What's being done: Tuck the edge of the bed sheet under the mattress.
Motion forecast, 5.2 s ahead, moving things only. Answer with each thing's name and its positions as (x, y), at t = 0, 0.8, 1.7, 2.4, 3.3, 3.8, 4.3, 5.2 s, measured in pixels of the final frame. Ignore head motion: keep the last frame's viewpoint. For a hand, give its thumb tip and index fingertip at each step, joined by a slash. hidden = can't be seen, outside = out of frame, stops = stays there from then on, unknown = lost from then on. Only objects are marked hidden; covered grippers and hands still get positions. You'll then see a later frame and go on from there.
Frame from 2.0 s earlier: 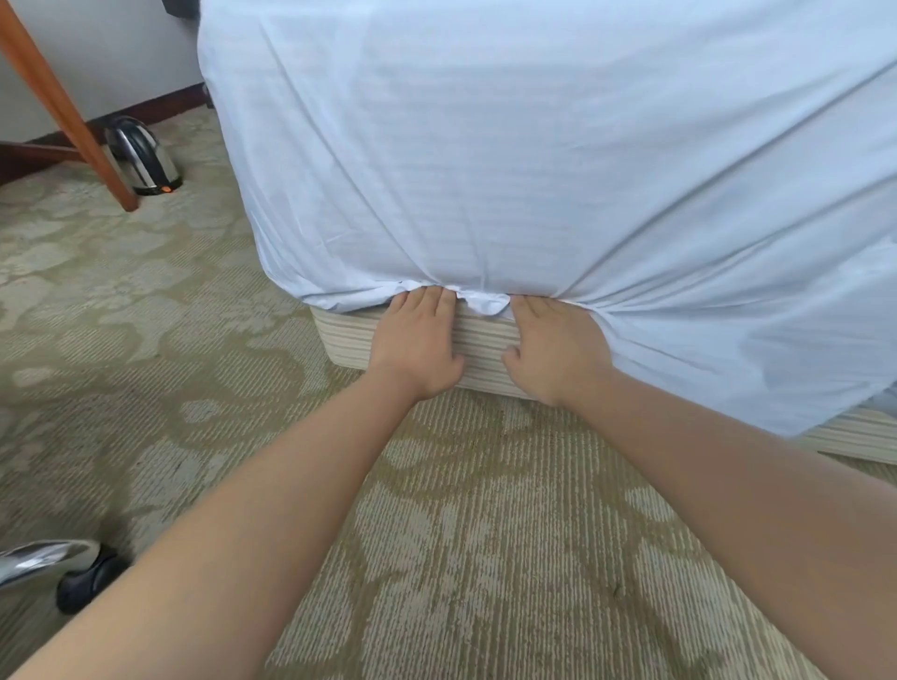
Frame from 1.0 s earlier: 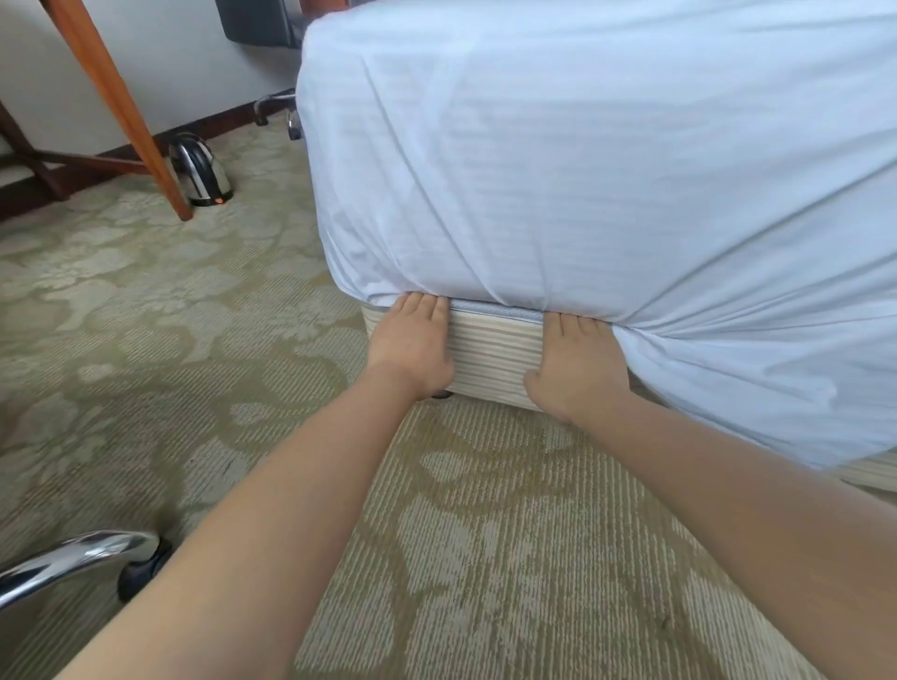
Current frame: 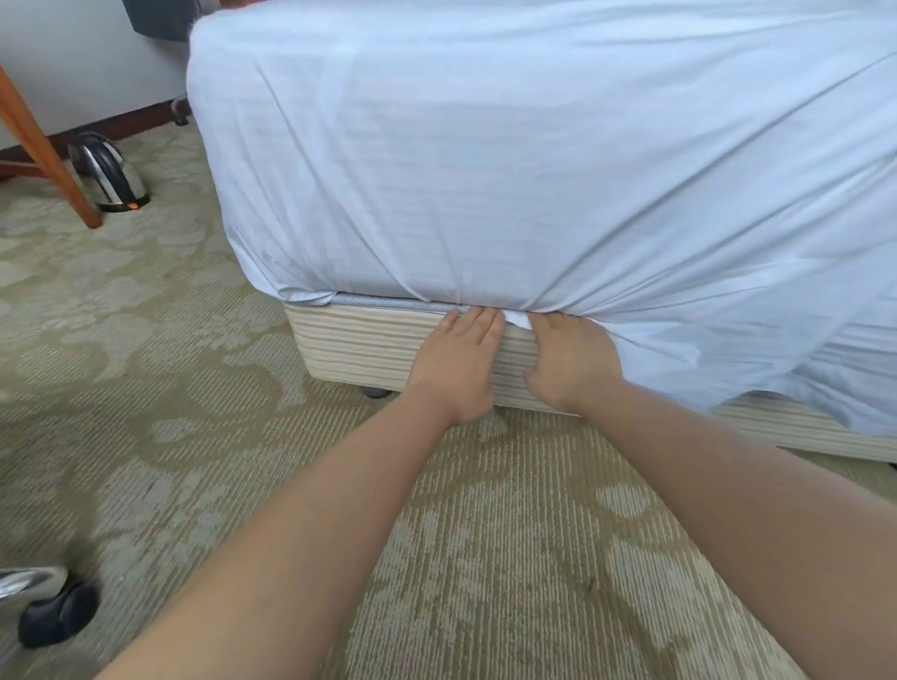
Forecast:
white bed sheet: (554, 182) (594, 183) (624, 191) (646, 197) (821, 183) outside outside outside
left hand: (484, 369)/(499, 298) (522, 376)/(540, 307) (576, 396)/(603, 324) (604, 388)/(631, 314) (710, 405)/(754, 329) (841, 292)/(846, 240) (895, 391)/outside outside
right hand: (531, 356)/(530, 307) (625, 400)/(604, 355) (653, 414)/(631, 382) (643, 350)/(646, 319) outside outside outside outside

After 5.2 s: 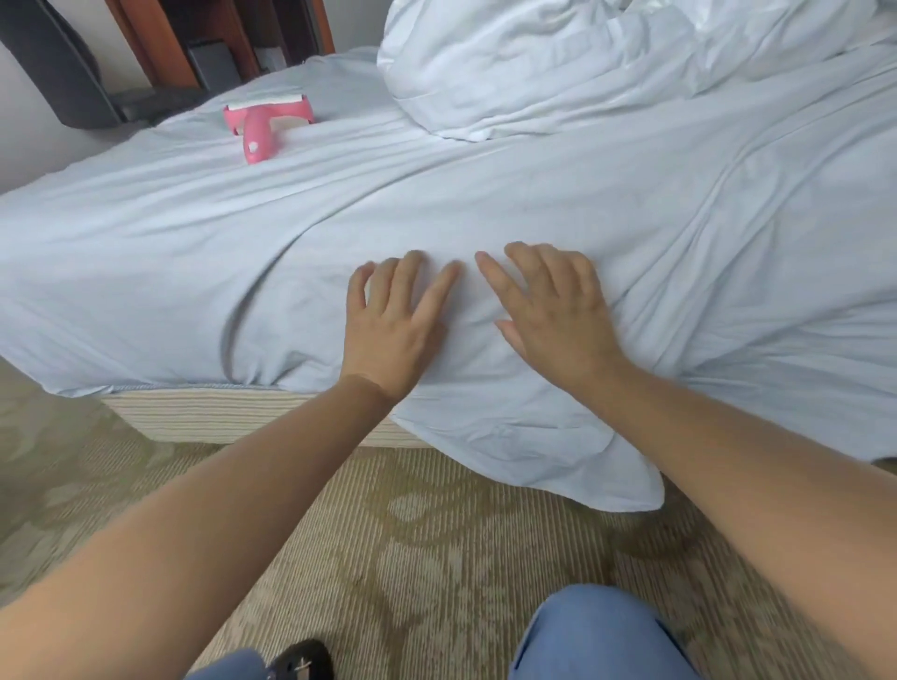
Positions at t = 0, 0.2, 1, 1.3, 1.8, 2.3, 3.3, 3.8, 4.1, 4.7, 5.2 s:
white bed sheet: (476, 259) (475, 256) (483, 244) (491, 262) (463, 260) (456, 257) (454, 266) (439, 271) (451, 265) (448, 274) (446, 277)
left hand: (431, 311)/(442, 260) (434, 294)/(421, 239) (435, 317)/(448, 310) (438, 371)/(442, 372) (436, 401)/(436, 389) (432, 427)/(438, 425) (390, 441)/(422, 406) (376, 454)/(400, 429) (395, 435)/(410, 410) (406, 436)/(421, 391) (421, 425)/(434, 373)
right hand: (511, 308)/(497, 251) (518, 249)/(519, 247) (543, 317)/(542, 307) (530, 374)/(512, 345) (516, 369)/(510, 376) (527, 396)/(517, 400) (487, 447)/(470, 423) (478, 439)/(448, 394) (499, 429)/(465, 380) (470, 406)/(475, 389) (479, 455)/(467, 417)

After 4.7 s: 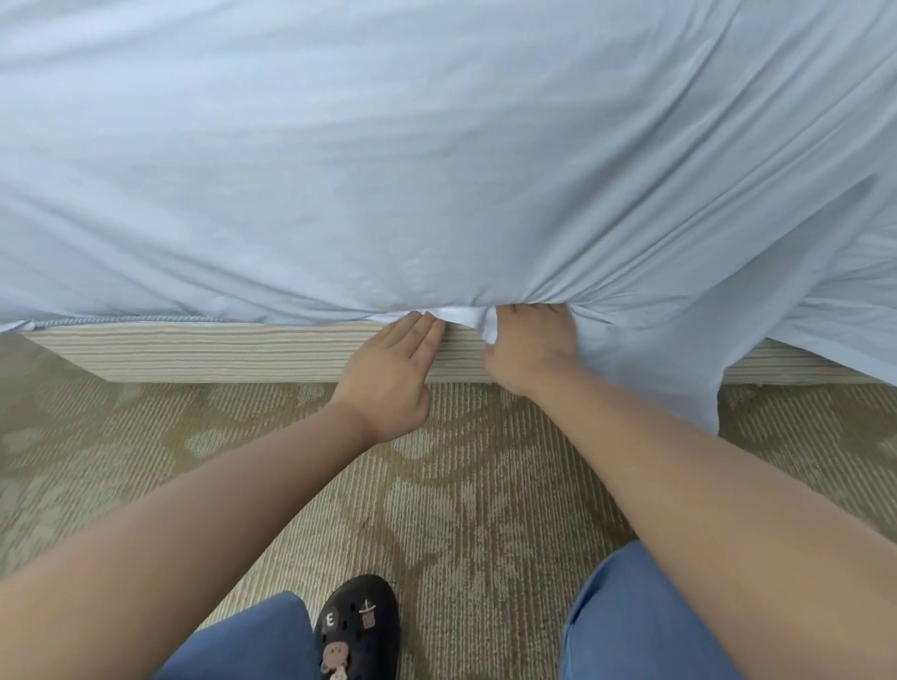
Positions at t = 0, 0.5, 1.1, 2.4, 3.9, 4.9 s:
white bed sheet: (462, 161) (460, 166) (470, 145) (561, 115) (802, 85) outside
left hand: (415, 377)/(429, 320) (431, 362)/(444, 297) (427, 364)/(456, 296) (465, 247)/(495, 164) (663, 232)/(744, 131) (813, 263)/(814, 203)
right hand: (490, 337)/(494, 316) (504, 395)/(487, 350) (514, 359)/(517, 296) (604, 225)/(600, 112) outside outside

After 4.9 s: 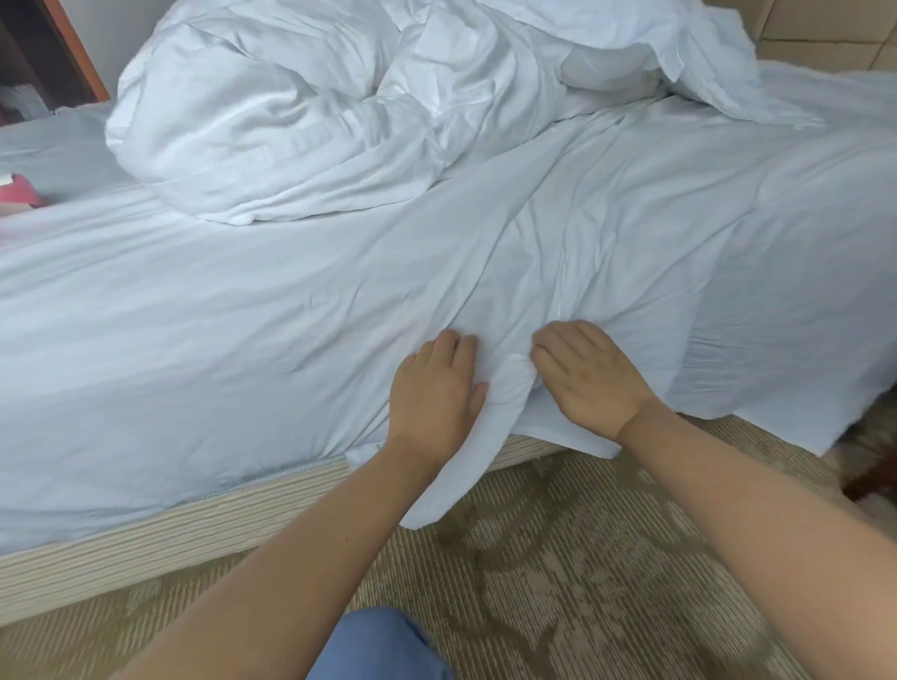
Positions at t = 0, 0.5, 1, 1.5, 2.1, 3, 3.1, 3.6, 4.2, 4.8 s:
white bed sheet: (476, 294) (492, 302) (487, 307) (474, 308) (456, 309) (434, 322) (430, 324) (421, 335) (415, 331) (415, 356)
left hand: (476, 396)/(461, 362) (529, 424)/(530, 416) (494, 442)/(492, 413) (481, 462)/(502, 456) (437, 483)/(426, 464) (422, 459)/(429, 405) (417, 473)/(428, 413) (407, 511)/(407, 497) (399, 516)/(400, 467) (405, 496)/(414, 449)
right hand: (557, 349)/(537, 354) (563, 393)/(569, 395) (543, 381)/(566, 394) (537, 405)/(529, 391) (496, 450)/(469, 408) (468, 449)/(461, 396) (460, 450)/(456, 398) (448, 479)/(460, 468) (444, 476)/(439, 430) (460, 487)/(453, 451)

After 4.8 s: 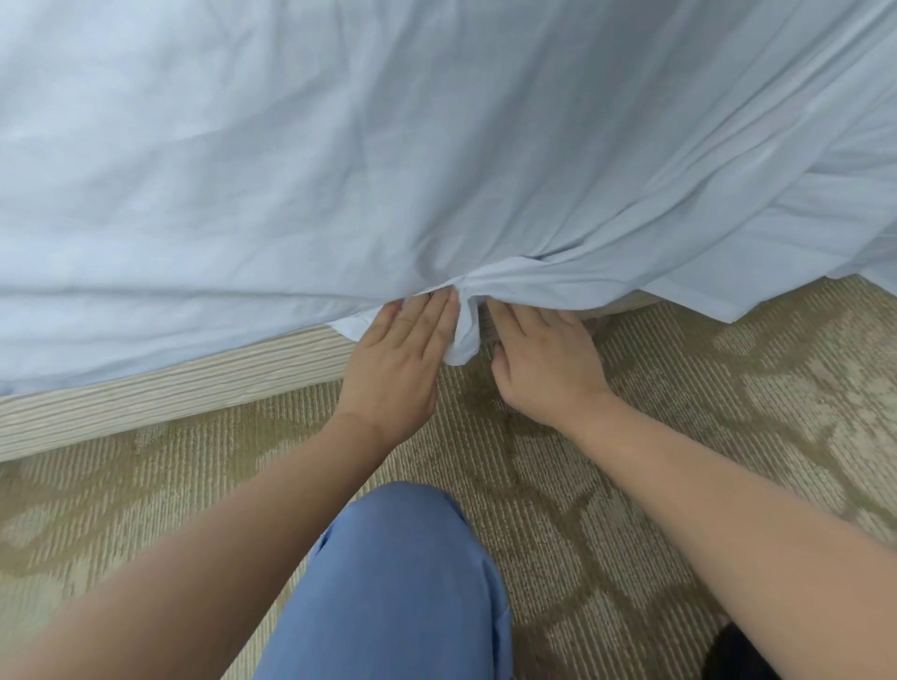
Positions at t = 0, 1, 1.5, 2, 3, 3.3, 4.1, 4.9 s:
white bed sheet: (442, 154) (433, 131) (406, 115) (406, 140) (408, 74) (402, 74) (400, 112) (468, 86)
left hand: (425, 362)/(438, 301) (427, 329)/(430, 312) (384, 378)/(402, 347) (385, 394)/(410, 309) (412, 347)/(430, 269) (359, 407)/(374, 360) (420, 333)/(418, 263) (445, 349)/(443, 269)
right hand: (501, 354)/(493, 305) (505, 316)/(484, 299) (512, 318)/(481, 287) (507, 342)/(505, 278) (512, 364)/(477, 332) (489, 335)/(456, 294) (488, 319)/(476, 277) (557, 318)/(520, 246)

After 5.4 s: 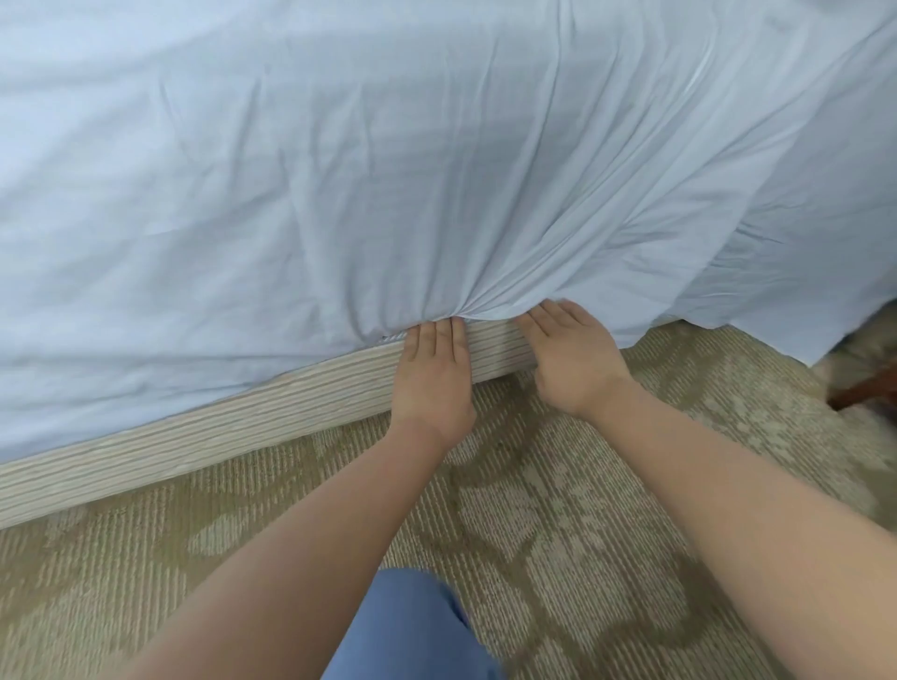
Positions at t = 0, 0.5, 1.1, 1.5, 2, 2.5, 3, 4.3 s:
white bed sheet: (442, 182) (500, 169) (692, 95) (752, 58) (765, 67) (743, 77) (706, 86) (629, 131)
left hand: (466, 378)/(452, 302) (475, 373)/(462, 307) (592, 282)/(602, 250) (666, 191)/(624, 168) (705, 257)/(709, 251) (676, 265)/(711, 239) (659, 230)/(642, 211) (579, 319)/(592, 277)
right hand: (534, 351)/(516, 292) (561, 335)/(529, 316) (731, 131)/(712, 131) (789, 108)/(773, 116) (758, 223)/(793, 207) (757, 216)/(749, 206) (689, 263)/(672, 236) (662, 294)/(653, 271)

